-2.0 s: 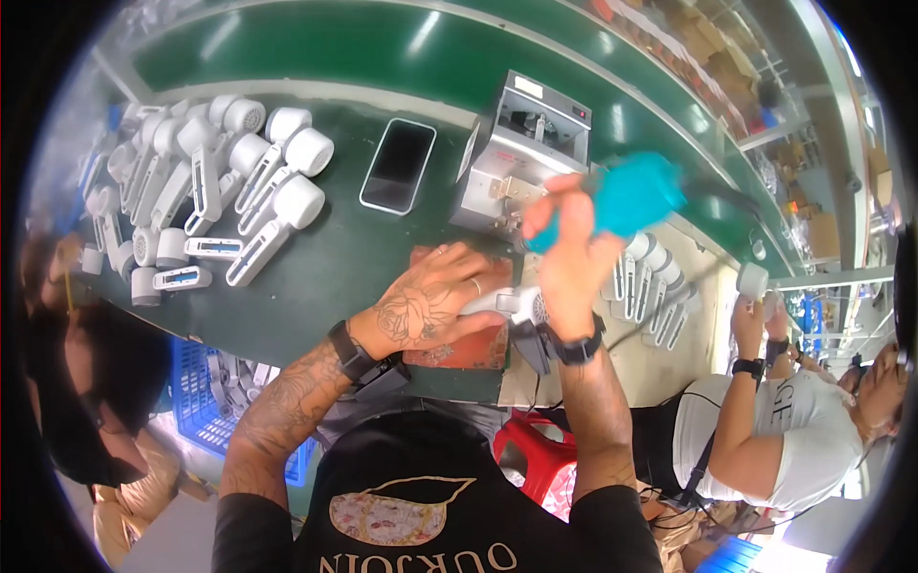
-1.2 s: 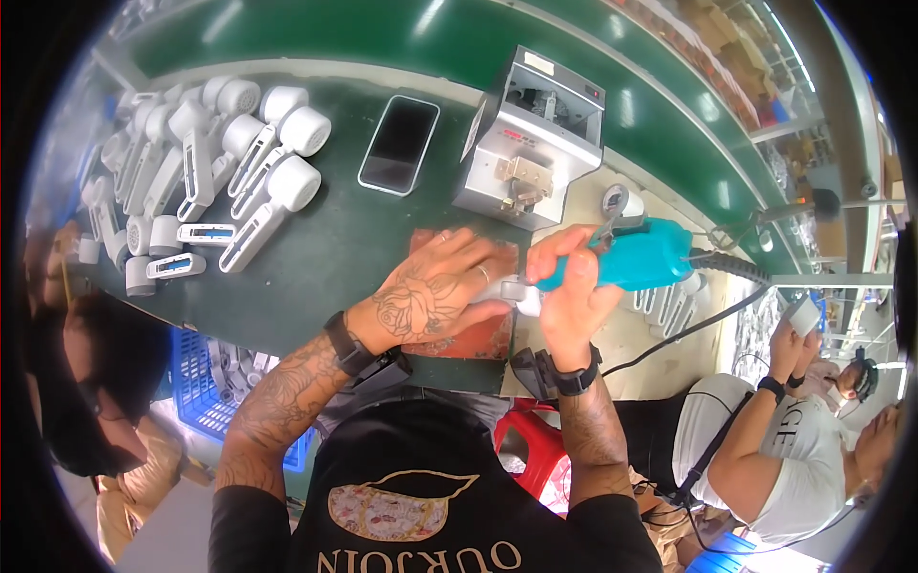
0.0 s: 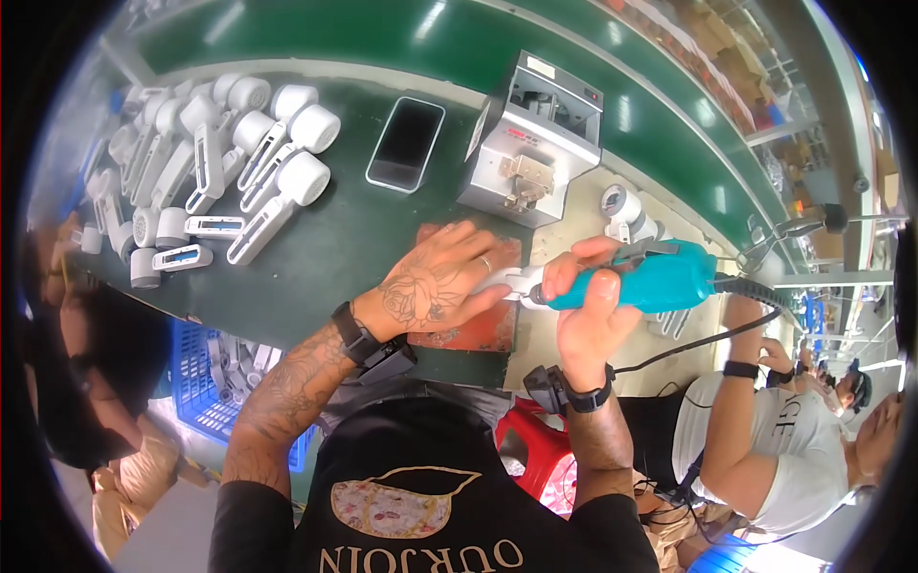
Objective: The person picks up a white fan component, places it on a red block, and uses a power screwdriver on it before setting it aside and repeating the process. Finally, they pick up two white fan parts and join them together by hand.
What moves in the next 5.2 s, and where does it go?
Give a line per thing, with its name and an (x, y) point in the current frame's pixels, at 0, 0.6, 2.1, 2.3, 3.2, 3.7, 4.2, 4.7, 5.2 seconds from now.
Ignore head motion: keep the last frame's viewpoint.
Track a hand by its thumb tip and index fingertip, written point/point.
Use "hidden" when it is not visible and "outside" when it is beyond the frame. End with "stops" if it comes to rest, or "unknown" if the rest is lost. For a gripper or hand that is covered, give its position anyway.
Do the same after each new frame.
teal power screwdriver: (638, 281) (617, 275) (661, 392) (667, 399) (658, 365) (675, 216) (607, 164) (634, 245) (617, 232)
white handheld fan: hidden hidden (612, 264) (612, 264) (531, 296) (524, 293) (511, 277) stops
left hand: (496, 290)/(514, 254) (492, 294)/(508, 251) (440, 168)/(445, 130) (611, 302)/(595, 287) (508, 310)/(516, 288) (504, 295)/(517, 266) (499, 299)/(512, 259) (498, 301)/(510, 264) (503, 297)/(513, 253)
right hand: (606, 275)/(580, 247) (572, 276)/(559, 264) (656, 407)/(625, 353) (658, 415)/(629, 363) (647, 380)/(613, 338) (651, 195)/(615, 164) (577, 152)/(561, 155) (594, 234)/(573, 215) (582, 226)/(562, 225)

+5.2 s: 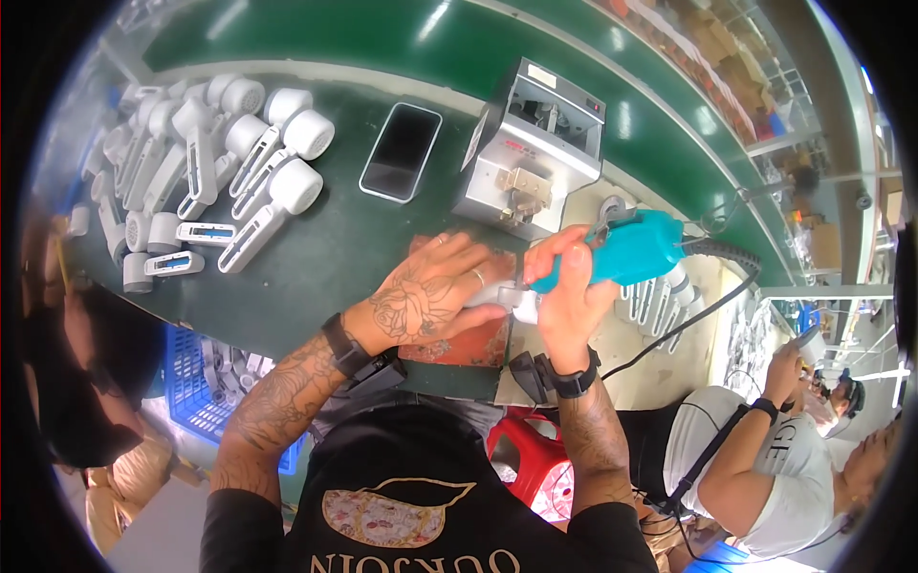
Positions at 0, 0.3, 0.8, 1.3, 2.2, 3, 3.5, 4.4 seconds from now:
teal power screwdriver: (612, 254) (635, 188) (654, 284) (615, 311) (684, 358) (643, 331) (628, 307) (651, 328)
white handheld fan: (506, 298) (507, 296) (510, 297) (506, 300) (454, 319) (92, 225) (70, 240) (70, 240)
left hand: (495, 314)/(507, 269) (489, 313)/(506, 273) (492, 305)/(512, 270) (487, 312)/(508, 274) (455, 321)/(455, 287) (113, 218)/(105, 228) (273, 238)/(246, 191) (406, 190)/(397, 181)
right hand: (577, 247)/(557, 244) (596, 165)/(576, 159) (613, 261)/(586, 238) (576, 302)/(561, 281) (692, 351)/(666, 310) (622, 322)/(616, 314) (603, 324)/(623, 308) (643, 325)/(644, 289)

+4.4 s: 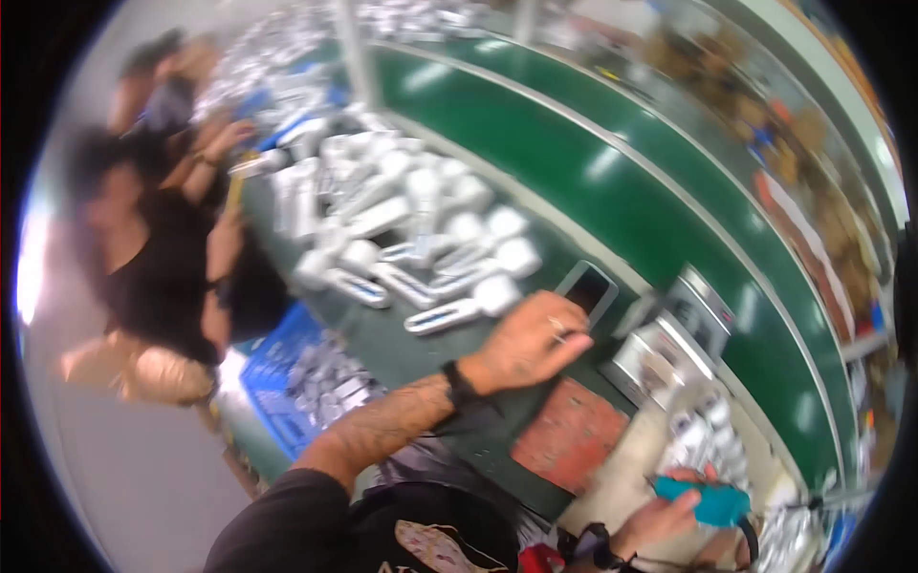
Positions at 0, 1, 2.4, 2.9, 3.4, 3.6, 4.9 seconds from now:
teal power screwdriver: (703, 500) (689, 512) (691, 541) (697, 542) (722, 486) (738, 424) (707, 446)
white handheld fan: hidden (679, 458) (680, 452) (649, 460) (624, 455) (619, 452) (615, 445)
left hand: (582, 342)/(580, 333) (566, 335)/(571, 321) (681, 470)/(671, 450) (628, 470)/(641, 451) (604, 461)/(616, 448) (603, 458)/(622, 432) (601, 456)/(621, 427)
right hand: (698, 494)/(709, 470) (683, 502)/(702, 480) (679, 524)/(698, 507) (689, 542)/(699, 501) (711, 490)/(701, 440) (724, 413)/(713, 383) (686, 435)/(675, 418)

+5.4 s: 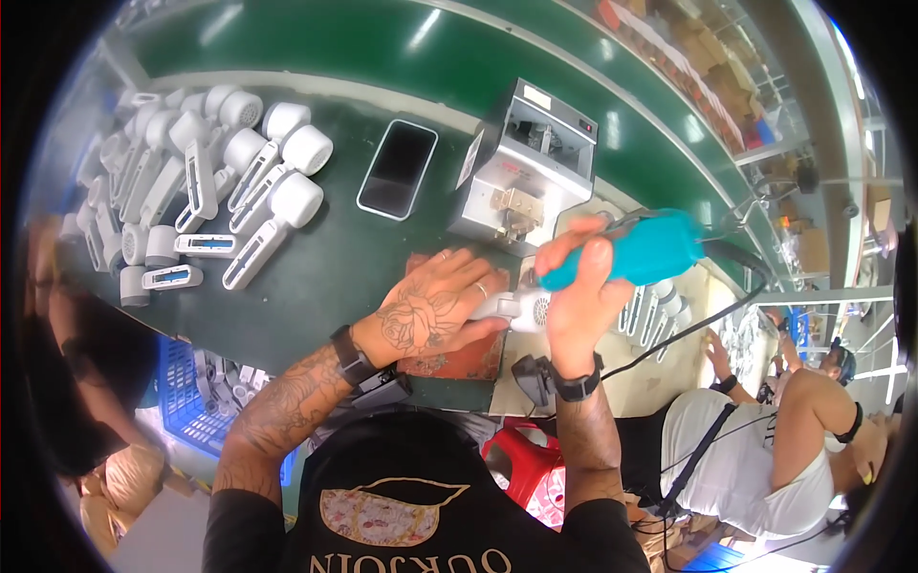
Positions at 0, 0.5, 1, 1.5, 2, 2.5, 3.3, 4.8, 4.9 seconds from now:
teal power screwdriver: (628, 254) (604, 205) (628, 318) (608, 306) (674, 400) (649, 371) (626, 390) hidden hidden
white handheld fan: (509, 308) (503, 305) (504, 309) (491, 302) (357, 255) (81, 171) hidden (82, 174) (82, 174)
white handheld fan: (620, 260) (620, 260) (620, 260) (620, 260) (620, 260) (620, 260) (620, 260) (532, 318) (530, 310)
left hand: (497, 326)/(502, 285) (491, 321)/(501, 283) (491, 316)/(500, 283) (488, 316)/(503, 279) (330, 293)/(315, 255) (85, 184)/(86, 169) (384, 156)/(391, 122) (509, 326)/(512, 298) (502, 326)/(507, 301)
right hand: (596, 234)/(568, 226) (577, 195)/(557, 193) (599, 316)/(576, 281) (572, 305)/(556, 289) (695, 401)/(653, 363) (623, 360)/(622, 352) (602, 402)/(592, 348) (607, 371)/(591, 330) (603, 366)/(587, 322)

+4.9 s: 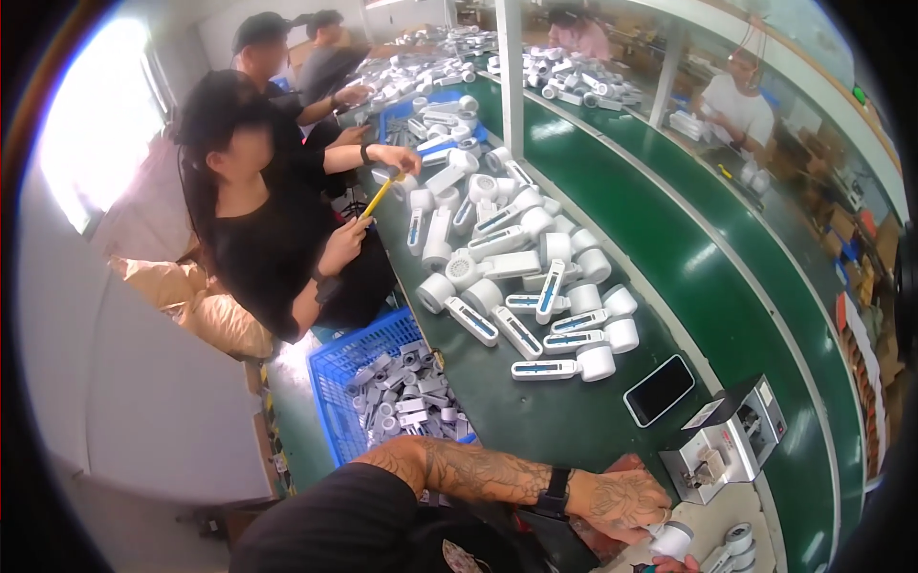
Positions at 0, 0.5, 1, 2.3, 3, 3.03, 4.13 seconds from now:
teal power screwdriver: hidden (659, 569) hidden outside (752, 561) (755, 554) (734, 540)
right hand: outside/(688, 560) outside/(695, 558) outside/(681, 572) outside/(669, 572) (750, 566)/(750, 519) (753, 556)/(753, 512) (722, 528)/(719, 506)

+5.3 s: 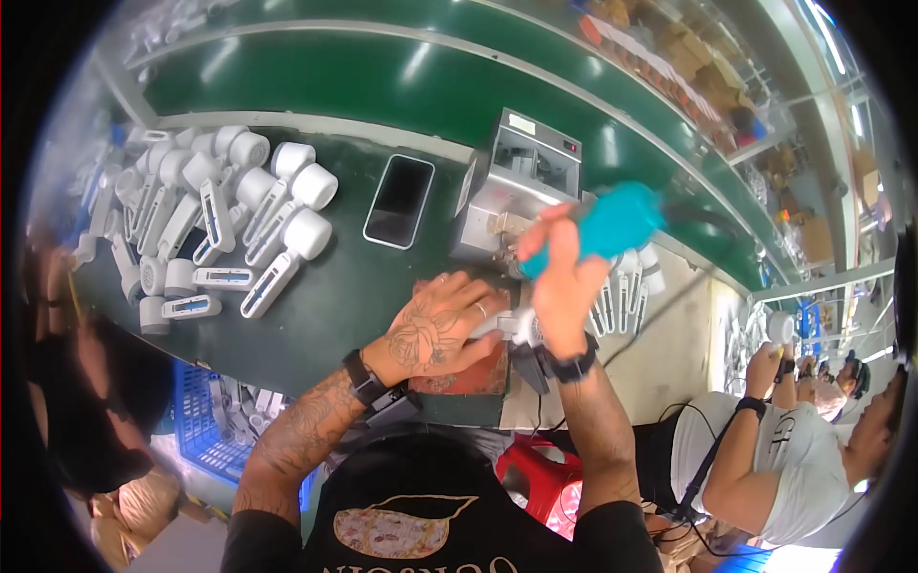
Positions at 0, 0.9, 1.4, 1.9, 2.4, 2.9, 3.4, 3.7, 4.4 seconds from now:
teal power screwdriver: (595, 232) (611, 318) (645, 411) (649, 406) (637, 439) (627, 401) (611, 350) (676, 323) (614, 244)
white handheld fan: (508, 325) (507, 321) (452, 325) (96, 257) hidden hidden hidden hidden hidden
white handheld fan: hidden hidden hidden hidden (563, 298) (555, 315) (514, 331) (514, 333) (509, 320)
left hand: (492, 334)/(506, 303) (494, 331)/(506, 297) (417, 348)/(409, 307) (105, 286)/(98, 281) (560, 342)/(560, 304) (547, 349)/(557, 322) (501, 347)/(512, 319) (499, 340)/(507, 309) (497, 336)/(507, 302)
right hand: (566, 223)/(551, 222) (567, 317)/(555, 306) (700, 434)/(662, 381) (635, 406)/(611, 364) (612, 449)/(603, 397) (601, 407)/(594, 363) (578, 349)/(574, 317) (668, 325)/(621, 286) (573, 232)/(555, 222)

